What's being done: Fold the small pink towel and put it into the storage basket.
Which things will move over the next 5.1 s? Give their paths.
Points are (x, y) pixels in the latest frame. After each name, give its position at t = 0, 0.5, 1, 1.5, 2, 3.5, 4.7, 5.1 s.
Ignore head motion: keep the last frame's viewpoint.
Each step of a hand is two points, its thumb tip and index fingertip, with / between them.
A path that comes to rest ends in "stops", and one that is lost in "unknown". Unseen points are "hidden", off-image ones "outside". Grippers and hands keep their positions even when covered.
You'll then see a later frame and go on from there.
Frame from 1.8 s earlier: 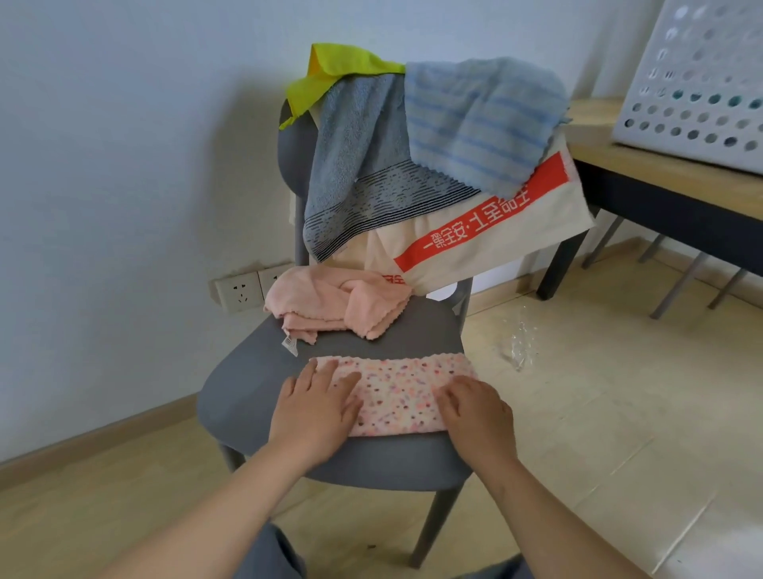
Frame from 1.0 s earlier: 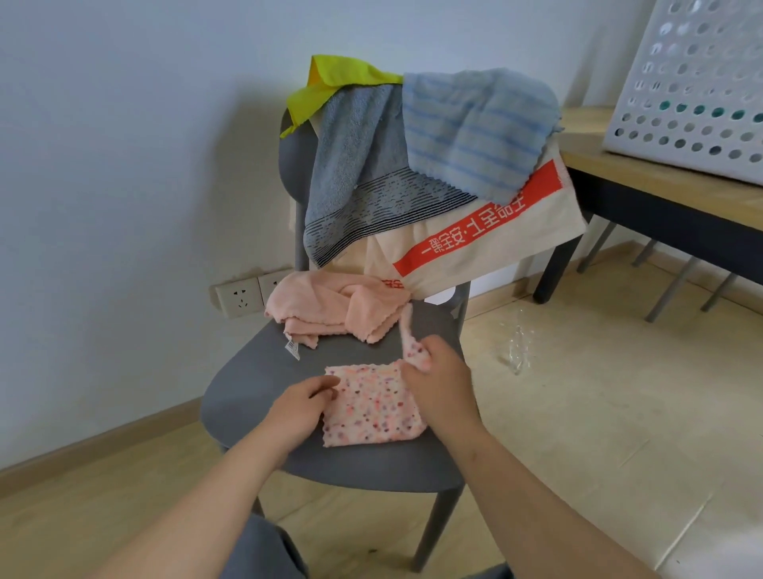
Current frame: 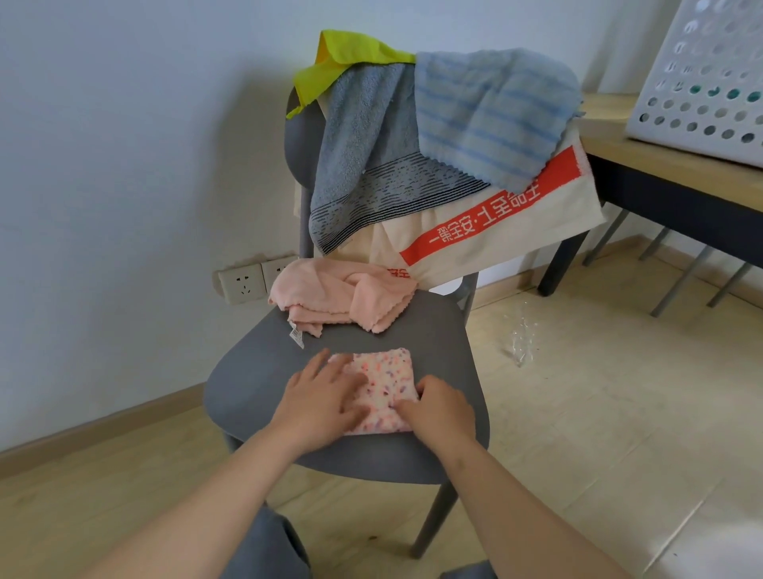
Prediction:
small pink polka-dot towel: (374, 392) (398, 396) (379, 385) (386, 382) (386, 373) (416, 77) outside (729, 107)
left hand: (366, 400)/(368, 365) (374, 382)/(355, 342) (369, 369)/(366, 356) (368, 374)/(371, 359) (362, 373)/(367, 370) (400, 61)/(406, 25) outside outside
right hand: (399, 395)/(410, 397) (428, 394)/(423, 357) (406, 385)/(404, 377) (402, 378)/(399, 380) (411, 379)/(402, 371) (410, 66)/(410, 66) outside (741, 91)/(690, 102)

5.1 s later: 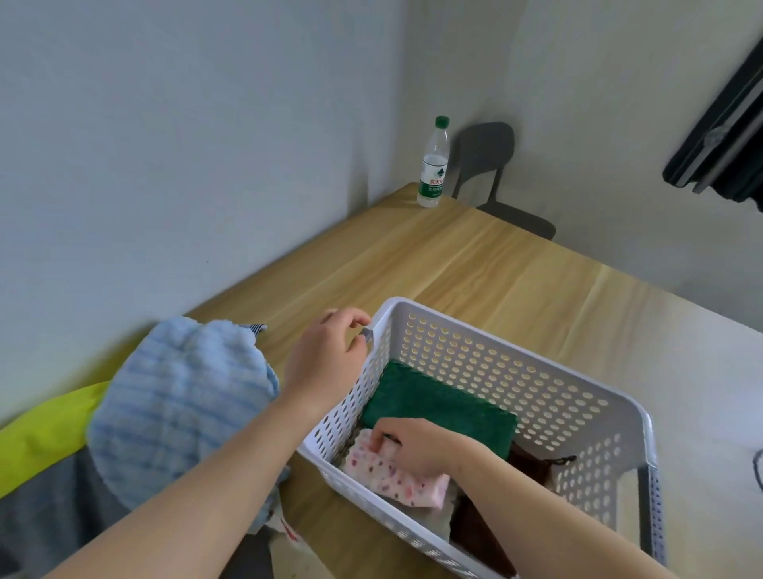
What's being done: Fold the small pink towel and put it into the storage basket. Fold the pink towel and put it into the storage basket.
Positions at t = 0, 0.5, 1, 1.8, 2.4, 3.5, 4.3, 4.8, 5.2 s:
left hand: (358, 331)/(369, 321) (362, 333)/(371, 328) (200, 432)/(209, 432) outside outside outside outside outside outside
right hand: (402, 446)/(371, 450) (399, 480)/(372, 446) (231, 422)/(208, 431) outside outside outside outside outside outside

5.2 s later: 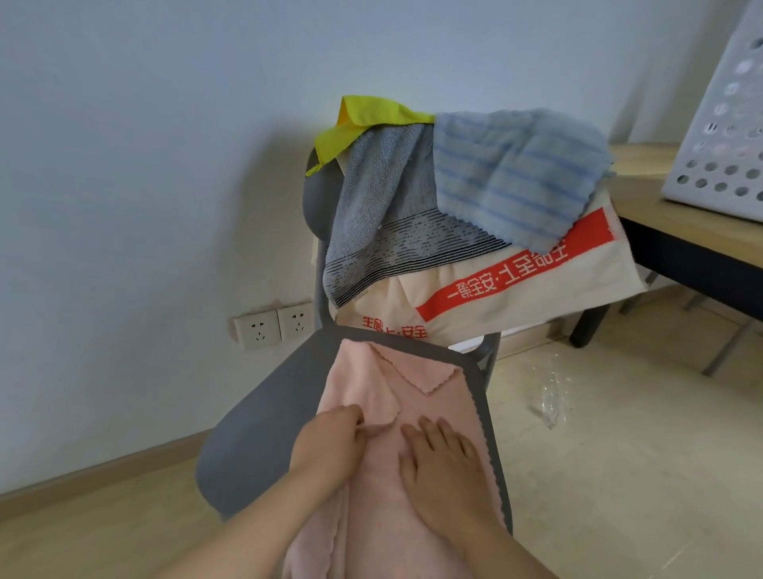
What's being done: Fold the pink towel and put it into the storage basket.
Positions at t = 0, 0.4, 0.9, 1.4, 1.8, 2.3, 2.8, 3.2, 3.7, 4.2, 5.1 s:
plain pink towel: (391, 460) (373, 454) (373, 449) (364, 432) (368, 433) (368, 448) (367, 462) (364, 466) (365, 463) (358, 497) (357, 422)
left hand: (363, 413)/(358, 421) (253, 400)/(243, 386) (331, 405)/(334, 409) (310, 387)/(303, 354) (344, 387)/(333, 356) (326, 402)/(333, 382) (273, 502)/(283, 460) (255, 497)/(251, 511) (221, 475)/(231, 469) (183, 492)/(185, 501) (241, 360)/(244, 363)
right hand: (402, 443)/(401, 414) (401, 443)/(400, 414) (416, 436)/(419, 433) (406, 383)/(426, 358) (386, 385)/(396, 361) (396, 403)/(399, 373) outside/(403, 484) (399, 568)/(402, 493) (460, 543)/(443, 546) (502, 571)/(491, 575) (457, 353)/(457, 368)

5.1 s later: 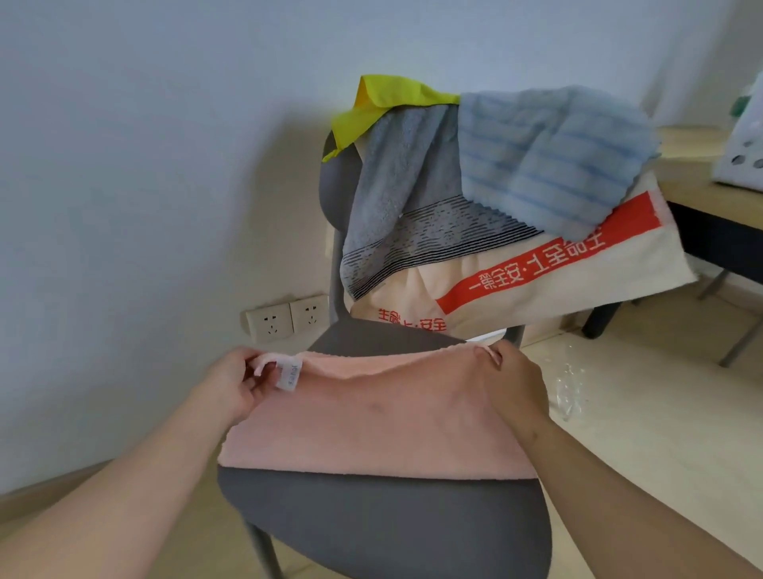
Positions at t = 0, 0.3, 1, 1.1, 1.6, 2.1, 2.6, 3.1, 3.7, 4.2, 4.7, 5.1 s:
plain pink towel: (381, 418) (383, 414) (378, 417) (377, 416) (375, 416) (376, 410) (388, 423) (406, 438) (430, 438) (377, 441) (380, 438) (365, 436)
left hand: (260, 354)/(263, 358) (286, 367)/(278, 345) (284, 372)/(271, 355) (280, 371)/(272, 359) (270, 362)/(274, 353) (257, 369)/(278, 361) (366, 425)/(356, 392) (390, 439)/(381, 403) (392, 407)/(387, 381) (319, 403)/(332, 418) (340, 413)/(351, 384) (309, 431)/(322, 416)
right hand: (483, 346)/(483, 362) (470, 383)/(481, 353) (481, 379)/(474, 376) (482, 379)/(474, 377) (486, 368)/(477, 364) (486, 354)/(481, 339) (422, 420)/(425, 391) (518, 431)/(503, 452) (549, 390)/(546, 372) (380, 379)/(370, 369) (415, 398)/(403, 405) (415, 422)/(415, 397)

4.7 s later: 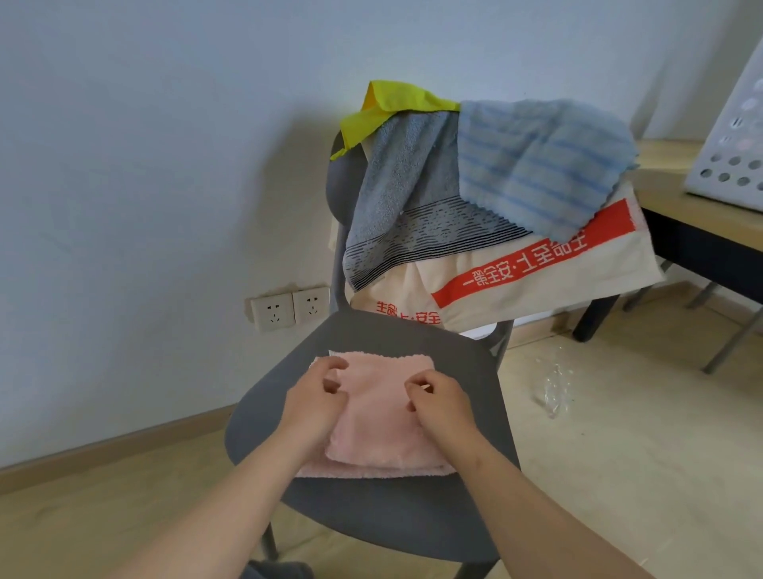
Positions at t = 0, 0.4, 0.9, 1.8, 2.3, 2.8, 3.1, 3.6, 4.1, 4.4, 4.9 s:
plain pink towel: (376, 415) (361, 415) (402, 419) (395, 408) (410, 419) (410, 432) (415, 417) (406, 403) (397, 407) (397, 409) (408, 431)
left hand: (339, 392)/(350, 366) (309, 408)/(322, 394) (358, 415)/(366, 401) (402, 472)/(392, 425) (350, 441)/(379, 433) (348, 443)/(369, 443) (358, 402)/(363, 403) (345, 391)/(337, 384) (381, 394)/(386, 371) (379, 398)/(384, 374) (386, 428)/(379, 387)
right hand: (409, 381)/(398, 386) (408, 403)/(409, 381) (474, 397)/(465, 370) (442, 442)/(423, 426) (427, 478)/(420, 429) (459, 488)/(444, 442) (462, 478)/(452, 416) (461, 392)/(467, 403) (412, 392)/(407, 372) (413, 392)/(404, 378) (412, 430)/(453, 404)

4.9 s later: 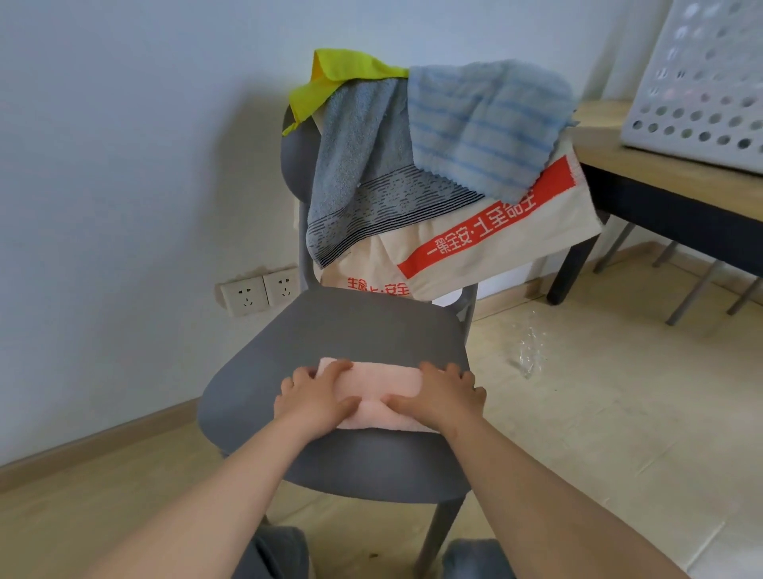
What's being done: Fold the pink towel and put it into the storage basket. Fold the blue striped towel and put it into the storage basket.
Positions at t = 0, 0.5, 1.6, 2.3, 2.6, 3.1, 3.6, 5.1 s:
plain pink towel: (378, 395) (400, 414) outside outside outside outside outside outside
left hand: (356, 394)/(348, 358) (371, 401)/(349, 388) outside outside outside outside outside outside
right hand: (380, 394)/(421, 367) (416, 396)/(436, 377) outside outside outside outside outside outside

